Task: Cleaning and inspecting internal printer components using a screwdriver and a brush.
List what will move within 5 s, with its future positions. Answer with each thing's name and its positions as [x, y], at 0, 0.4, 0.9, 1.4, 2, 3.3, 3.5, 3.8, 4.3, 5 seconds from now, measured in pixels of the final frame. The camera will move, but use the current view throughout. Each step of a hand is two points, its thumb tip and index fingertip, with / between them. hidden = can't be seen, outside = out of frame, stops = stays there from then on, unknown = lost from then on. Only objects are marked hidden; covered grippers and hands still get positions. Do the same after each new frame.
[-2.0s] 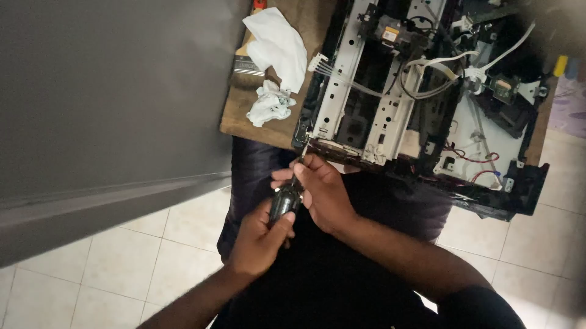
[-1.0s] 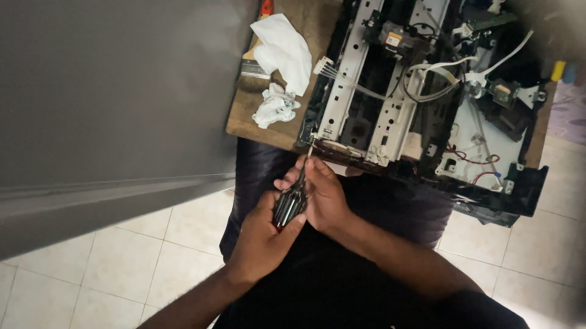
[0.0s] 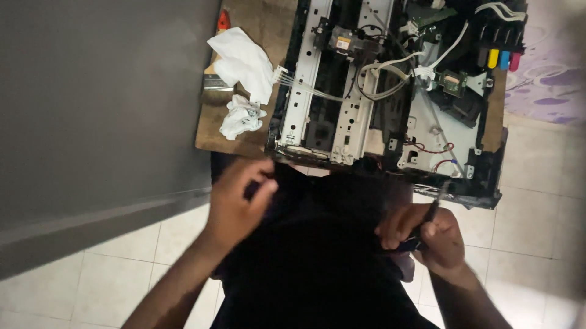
black and red screwdriver: [423, 228] [388, 219] [363, 224] [435, 238] [458, 234] [435, 236] [440, 238] [421, 240] [392, 223] [242, 140]
left hand: [273, 183]/[272, 165] [283, 163]/[269, 129] [275, 151]/[270, 128] [282, 156]/[277, 120] [285, 159]/[276, 121] [245, 117]/[255, 107] [253, 114]/[263, 107] [258, 113]/[268, 111] [255, 113]/[267, 111] [250, 143]/[228, 105]
right hand: [425, 228]/[402, 241] [384, 223]/[364, 224] [347, 221]/[342, 221] [438, 232]/[422, 224] [471, 223]/[460, 211] [449, 225]/[465, 202] [451, 229]/[432, 221] [430, 232]/[419, 227] [386, 211]/[370, 209] [255, 131]/[234, 107]

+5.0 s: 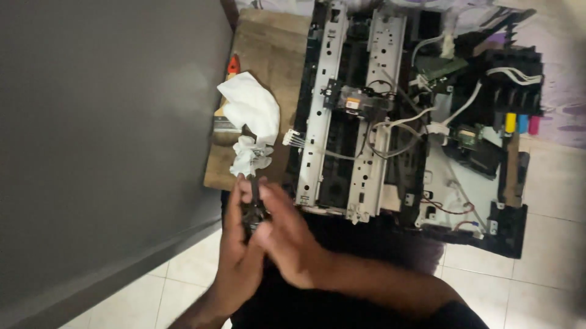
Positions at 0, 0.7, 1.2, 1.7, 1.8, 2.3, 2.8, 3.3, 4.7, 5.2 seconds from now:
black and red screwdriver: [255, 208] [247, 108] [260, 114] [280, 114] [243, 128] stops
open printer chassis: [412, 126] [412, 126] [412, 126] [412, 126] [412, 126] [413, 129] [410, 132] [409, 129] [382, 131] [379, 126]
left hand: [262, 226]/[240, 181] [255, 119]/[239, 90] [261, 127]/[242, 96] [268, 139]/[259, 115] [273, 159]/[275, 141] [312, 171]/[305, 153] [311, 166]/[301, 149] [330, 174]/[304, 146] [362, 29]/[322, 37] [223, 116]/[227, 105]
right hand: [266, 226]/[246, 189] outside/[406, 285] outside [578, 206]/[537, 177] [580, 201]/[532, 171] [576, 177]/[515, 146] outside/[509, 124] [581, 165]/[512, 131] [376, 267]/[363, 223] [369, 265]/[352, 221]

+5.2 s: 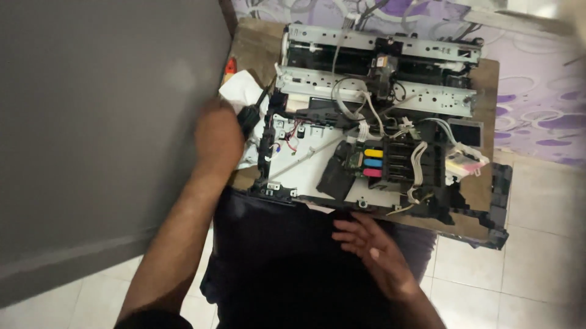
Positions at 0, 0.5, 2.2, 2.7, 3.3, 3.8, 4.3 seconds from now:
black and red screwdriver: [250, 114] [250, 114] [250, 114] [237, 98] [236, 119] [232, 126] [232, 126]
wooden paintbrush with red tip: [229, 73] [225, 89] [573, 274] [512, 220] [506, 227] [520, 229] [582, 214]
large white tissue: [242, 91] [242, 91] [242, 91] [228, 93] [230, 100] stops
crumpled stained tissue: [249, 154] [249, 154] [249, 154] [246, 137] [243, 142] [245, 147] [245, 147]
left hand: [224, 123]/[227, 113] [232, 106]/[237, 95] [237, 157]/[241, 102] [232, 133]/[244, 103] [242, 141]/[250, 106] [412, 193]/[415, 126] [430, 196]/[423, 130]
right hand: [372, 251]/[352, 214] [362, 254]/[351, 222] [574, 287]/[554, 257] [491, 242]/[479, 212] [482, 245]/[482, 203] [485, 246]/[468, 237] [552, 231]/[537, 221]

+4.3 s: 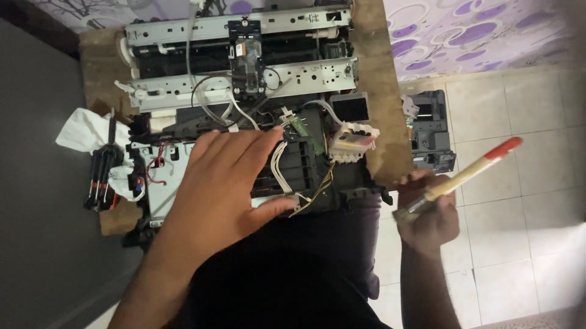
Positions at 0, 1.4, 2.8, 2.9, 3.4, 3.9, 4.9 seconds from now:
wooden paintbrush with red tip: [451, 186] [507, 226] [471, 230] [477, 274] [368, 254] [332, 315] [364, 259]
black ink cartridge holder with circuit board: [275, 169] [179, 151] [218, 218] [234, 214] [237, 166] [235, 145] [198, 214]
left hand: [299, 206]/[279, 132] [65, 169]/[125, 110] [126, 263]/[170, 232] [159, 241]/[192, 239] [195, 174]/[204, 149] [199, 161]/[210, 132] [193, 243]/[169, 195]
right hand: [440, 199]/[427, 191] [494, 240]/[480, 216] [434, 245]/[455, 215] [426, 279]/[473, 248] [303, 240]/[314, 201] [290, 258]/[269, 274] [293, 246]/[296, 229]

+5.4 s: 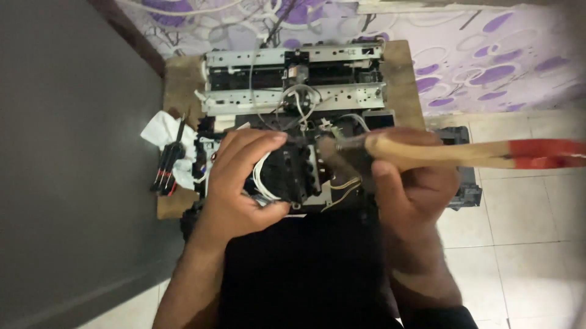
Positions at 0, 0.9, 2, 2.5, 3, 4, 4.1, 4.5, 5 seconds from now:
wooden paintbrush with red tip: [435, 154] [378, 168] [392, 163] [419, 154] [481, 151] [403, 158] [414, 135] [399, 148] [423, 125]
black ink cartridge holder with circuit board: [284, 171] [277, 163] [284, 164] [289, 172] [279, 181] [285, 185] [286, 186] [282, 184] [276, 179]
left hand: [282, 188]/[282, 137] [284, 186]/[277, 127] [292, 196]/[283, 139] [295, 200]/[294, 151] [289, 210]/[269, 141] [289, 209]/[281, 148] [292, 211]/[283, 149] [288, 209]/[280, 150] [273, 208]/[275, 145]
right hand: [373, 161]/[373, 147] [328, 178]/[330, 159] [349, 170]/[355, 156] [350, 163]/[357, 146] [439, 155]/[449, 144] [356, 174]/[361, 154] [359, 159]/[362, 141] [347, 158]/[355, 142] [370, 133]/[380, 117]

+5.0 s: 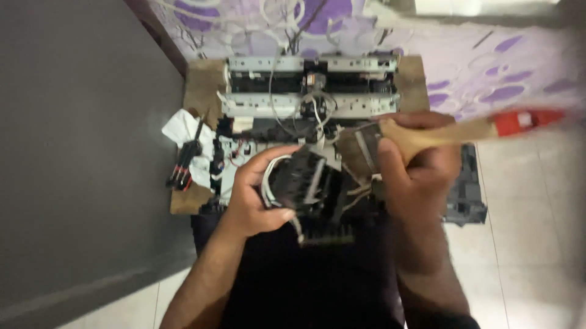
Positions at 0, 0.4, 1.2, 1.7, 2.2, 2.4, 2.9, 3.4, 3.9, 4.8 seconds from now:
wooden paintbrush with red tip: [440, 137] [375, 234] [364, 276] [394, 228] [319, 251] [337, 251] [315, 263] [347, 245] [336, 275] [385, 273]
black ink cartridge holder with circuit board: [297, 181] [296, 180] [301, 164] [303, 164] [288, 152] [290, 152] [289, 151] [291, 151] [300, 156] [265, 223]
left hand: [293, 208]/[297, 150] [269, 183]/[297, 170] [263, 159]/[297, 153] [272, 159]/[290, 162] [277, 163]/[268, 150] [276, 165]/[261, 150] [280, 168]/[262, 152] [285, 172]/[266, 152] [286, 173]/[268, 147] [219, 214]/[303, 196]
right hand: [389, 142]/[398, 128] [345, 209]/[364, 201] [349, 262]/[345, 243] [371, 205]/[359, 201] [303, 220]/[307, 216] [302, 213]/[311, 213] [298, 235]/[291, 229] [320, 213]/[321, 207] [311, 245]/[311, 238] [345, 248]/[346, 237]

